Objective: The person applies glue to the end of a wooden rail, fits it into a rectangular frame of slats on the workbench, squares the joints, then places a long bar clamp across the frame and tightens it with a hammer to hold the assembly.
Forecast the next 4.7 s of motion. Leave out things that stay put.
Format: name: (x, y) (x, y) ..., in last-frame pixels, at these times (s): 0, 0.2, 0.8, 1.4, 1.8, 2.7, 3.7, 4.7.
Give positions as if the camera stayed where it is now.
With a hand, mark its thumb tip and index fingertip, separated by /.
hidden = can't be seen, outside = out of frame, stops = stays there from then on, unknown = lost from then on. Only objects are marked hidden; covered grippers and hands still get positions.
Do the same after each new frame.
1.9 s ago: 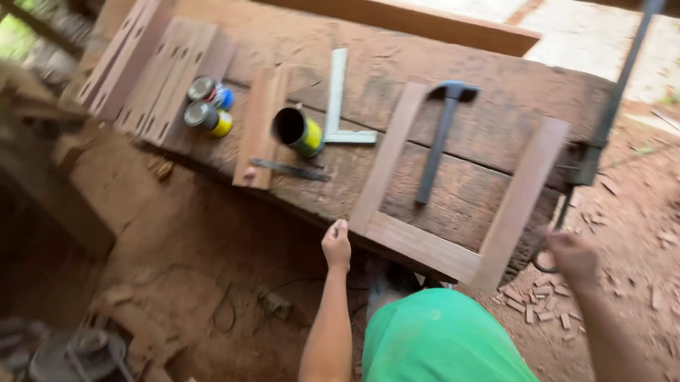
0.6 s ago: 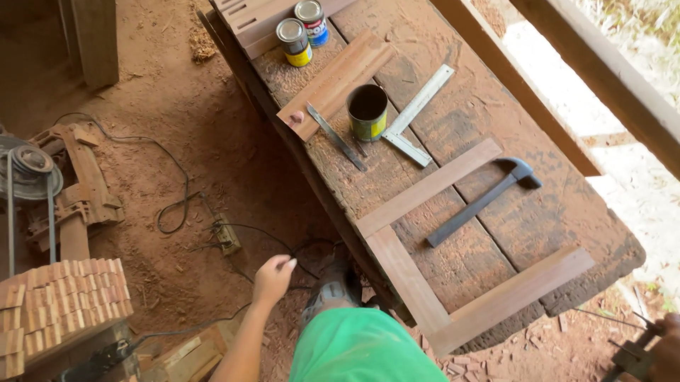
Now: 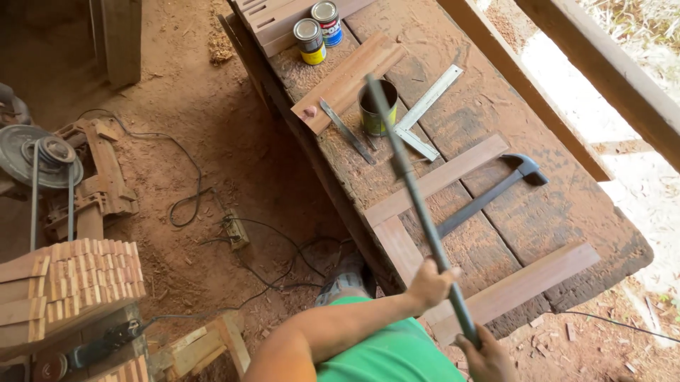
long metal bar clamp: (438, 253) (417, 260) (423, 287) (432, 287) (426, 283) (429, 283) (410, 279) (416, 287)
left hand: (456, 270)/(452, 269) (429, 274)/(423, 278) (427, 279)/(420, 282) (437, 274)/(421, 272) (438, 274)/(419, 267) (436, 269)/(421, 266) (433, 281)/(420, 276) (424, 282)/(418, 283)
right hand: (457, 341)/(458, 336) (446, 340)/(451, 325) (448, 346)/(452, 321) outside outside (444, 327)/(438, 332) outside outside

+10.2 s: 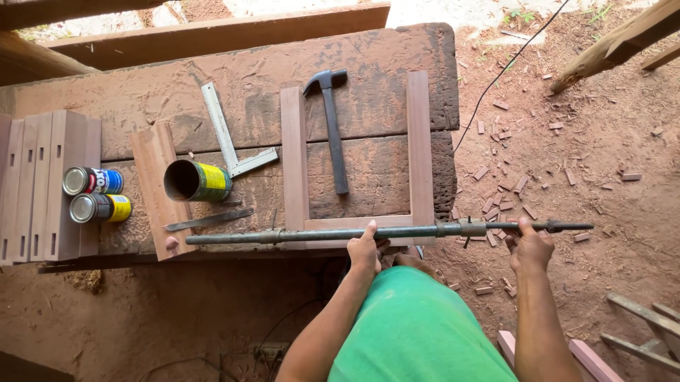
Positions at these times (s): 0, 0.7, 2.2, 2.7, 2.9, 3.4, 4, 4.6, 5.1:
left hand: (373, 222)/(366, 234) (373, 222)/(367, 234) (394, 249)/(389, 256) (398, 243)/(381, 231) (395, 240)/(383, 230) (392, 242)/(381, 228) (379, 243)/(369, 232) (378, 241)/(367, 229) (385, 240)/(370, 231)
right hand: (527, 221)/(534, 223) (530, 221)/(535, 224) (617, 220)/(593, 215) (610, 209)/(603, 222) (605, 224)/(602, 220) (593, 216)/(585, 214) (597, 216)/(590, 226) (596, 215)/(587, 217) (587, 210)/(588, 216)

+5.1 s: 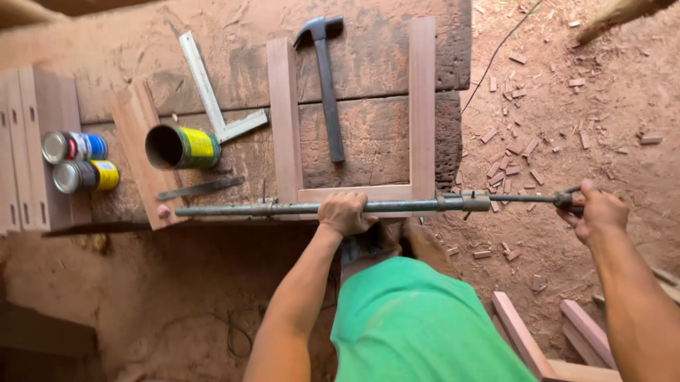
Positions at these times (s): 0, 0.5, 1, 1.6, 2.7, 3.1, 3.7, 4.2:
metal try square: (208, 95) (208, 95) (199, 105) (202, 125) (295, 129) (284, 138) (283, 141) (292, 141)
left hand: (374, 216)/(358, 207) (345, 206)/(333, 196) (253, 136)/(242, 117) (280, 192)/(281, 179) (258, 206)/(247, 191) stops
right hand: (590, 189)/(590, 196) (506, 263)/(496, 281) (454, 262)/(453, 267) (322, 190)/(323, 179) (302, 166)/(313, 165) (299, 177)/(310, 176) (298, 177)/(309, 176) (304, 174)/(313, 172)

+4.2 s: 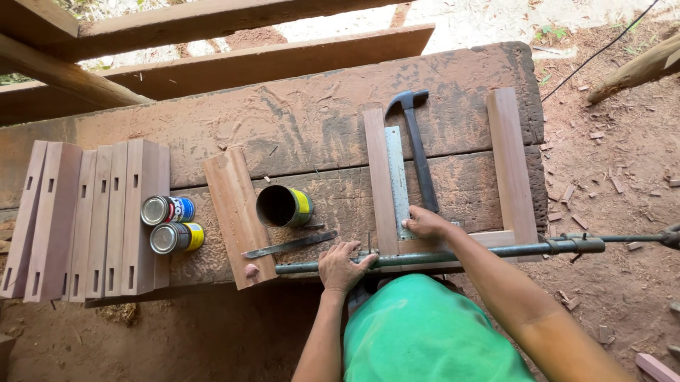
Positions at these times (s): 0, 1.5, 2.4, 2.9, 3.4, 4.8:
metal try square: (399, 192) (497, 181) (514, 176) (514, 177) (462, 171) (353, 145)
left hand: (374, 258)/(359, 245) (492, 230)/(467, 226) (509, 227)/(486, 223) (510, 227)/(487, 225) (472, 225)/(450, 222) (368, 182)/(358, 170)
right hand: (404, 224)/(409, 221) (537, 311)/(531, 307) (527, 360)/(521, 360) (519, 362)/(516, 363) (585, 312)/(583, 303) (508, 269)/(507, 257)

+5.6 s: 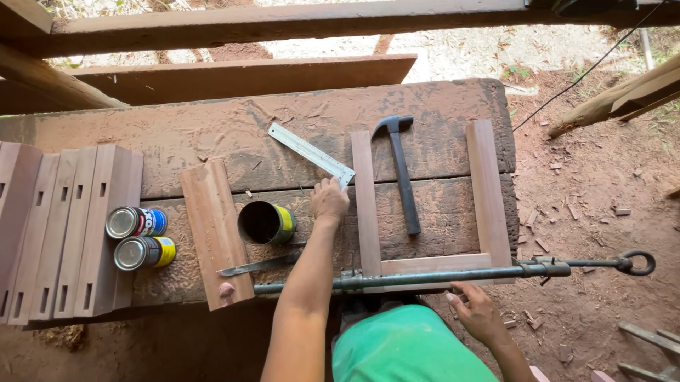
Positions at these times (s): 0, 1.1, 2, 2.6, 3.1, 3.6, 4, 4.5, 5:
dark claw hammer: (402, 173) (401, 174) (519, 179) (516, 178) (564, 169) (536, 174) (546, 181) (458, 223) (420, 185)
left hand: (344, 187)/(333, 181) (383, 237)/(364, 212) (435, 272)/(436, 254) (433, 286)/(432, 254) (429, 285)/(432, 254) (428, 289)/(430, 255) (429, 289)/(430, 255) (394, 293)/(393, 282) (368, 299)/(343, 264)
right hand: (451, 296)/(454, 285) (408, 227)/(417, 208) (512, 197)/(510, 200) (512, 186)/(511, 197) (546, 173)/(552, 165) (526, 185)/(528, 164) (534, 192)/(547, 176) (448, 234)/(453, 210) (484, 218)/(487, 211)

